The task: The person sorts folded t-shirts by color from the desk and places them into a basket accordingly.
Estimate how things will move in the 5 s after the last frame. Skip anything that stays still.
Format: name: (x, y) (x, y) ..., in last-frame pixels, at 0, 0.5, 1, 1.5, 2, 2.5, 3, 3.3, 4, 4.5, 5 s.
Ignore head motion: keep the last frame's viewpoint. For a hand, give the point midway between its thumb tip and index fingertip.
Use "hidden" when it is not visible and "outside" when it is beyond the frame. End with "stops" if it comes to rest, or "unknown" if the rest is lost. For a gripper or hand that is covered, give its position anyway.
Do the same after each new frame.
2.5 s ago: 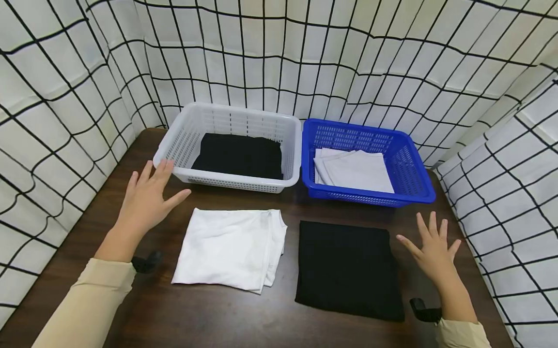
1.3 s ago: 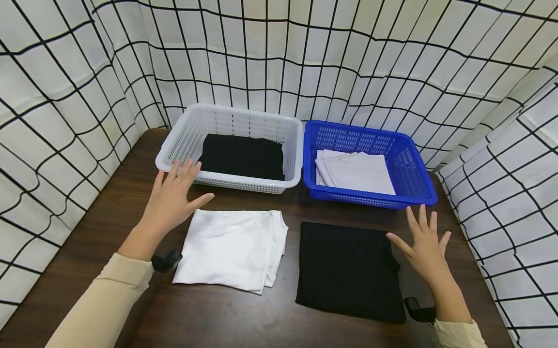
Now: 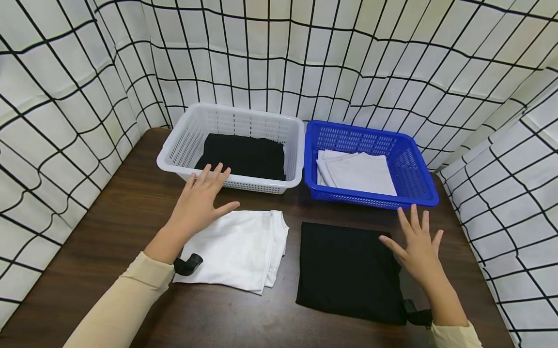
right hand: (377, 220) (370, 221) (365, 222) (359, 230) unknown

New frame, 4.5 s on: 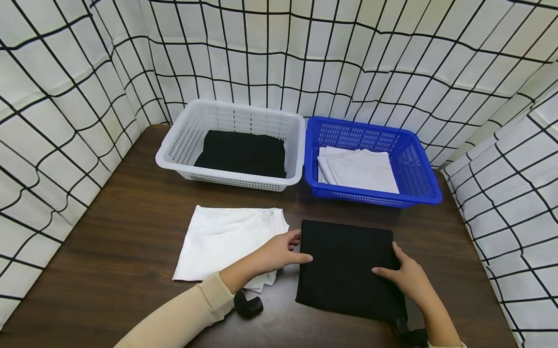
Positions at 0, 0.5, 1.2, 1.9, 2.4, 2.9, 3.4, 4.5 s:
folded black t-shirt: (350, 269) (350, 269) (349, 268) (348, 271) (345, 265) (334, 251) (318, 224) (281, 165)
left hand: (296, 242) (297, 236) (300, 240) (302, 244) (294, 235) (284, 219) (267, 196) (231, 140)
right hand: (371, 252) (372, 250) (374, 250) (371, 252) (369, 245) (364, 231) (349, 204) (318, 150)

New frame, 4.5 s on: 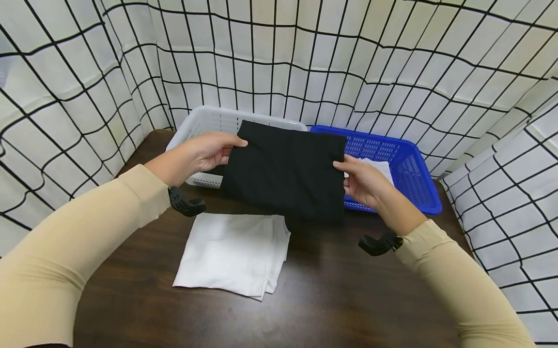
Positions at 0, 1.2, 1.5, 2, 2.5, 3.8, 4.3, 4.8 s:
folded black t-shirt: (286, 171) (263, 133) (261, 133) (255, 142) (250, 149) (250, 155) stops
left hand: (237, 146) (220, 108) (218, 110) (213, 119) (211, 130) (214, 140) (204, 150) (197, 144)
right hand: (322, 157) (296, 122) (291, 122) (284, 131) (279, 140) (273, 149) (268, 159) (268, 153)

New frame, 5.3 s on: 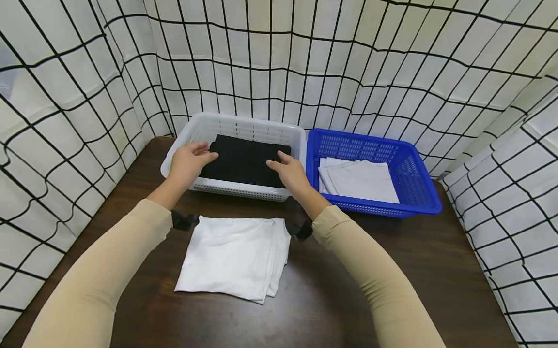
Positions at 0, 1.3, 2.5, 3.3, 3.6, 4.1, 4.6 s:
left hand: (202, 149) (202, 183) (202, 208) (192, 218) (189, 220) (186, 227) (184, 230)
right hand: (263, 155) (278, 198) (287, 233) (287, 238) stops

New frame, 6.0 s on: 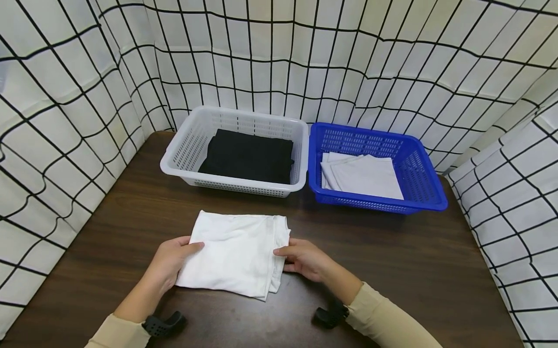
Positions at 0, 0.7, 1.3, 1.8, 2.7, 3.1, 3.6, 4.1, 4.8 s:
folded white t-shirt: (236, 253) (243, 256) (254, 255) (265, 249) (278, 238) (282, 233) (291, 219) (302, 199) (315, 180)
left hand: (194, 242) (204, 244) (212, 245) (225, 238) (235, 224) (237, 218) (246, 204) (257, 184) (270, 165)
right hand: (262, 246) (265, 251) (277, 249) (292, 245) (306, 234) (311, 229) (321, 215) (330, 198) (340, 177)

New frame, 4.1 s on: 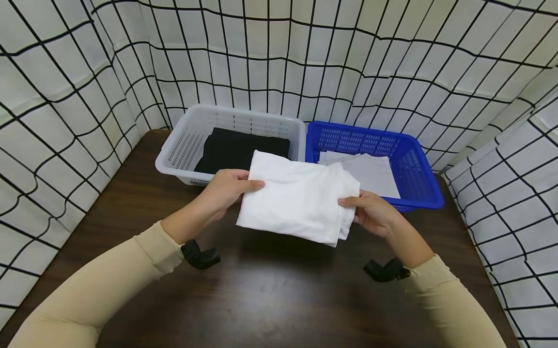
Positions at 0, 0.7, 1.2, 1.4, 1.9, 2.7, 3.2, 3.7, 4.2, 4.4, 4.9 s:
folded white t-shirt: (299, 198) (311, 180) (325, 162) (332, 155) (344, 142) (359, 144) (361, 157) (362, 169) (359, 174) stops
left hand: (253, 184) (267, 164) (282, 147) (288, 138) (301, 127) (313, 131) (321, 150) (321, 161) (320, 165) (316, 162) (303, 158)
right hand: (327, 197) (337, 176) (349, 161) (354, 155) (365, 144) (382, 140) (381, 150) (377, 158) (372, 163) (377, 170) (384, 173)

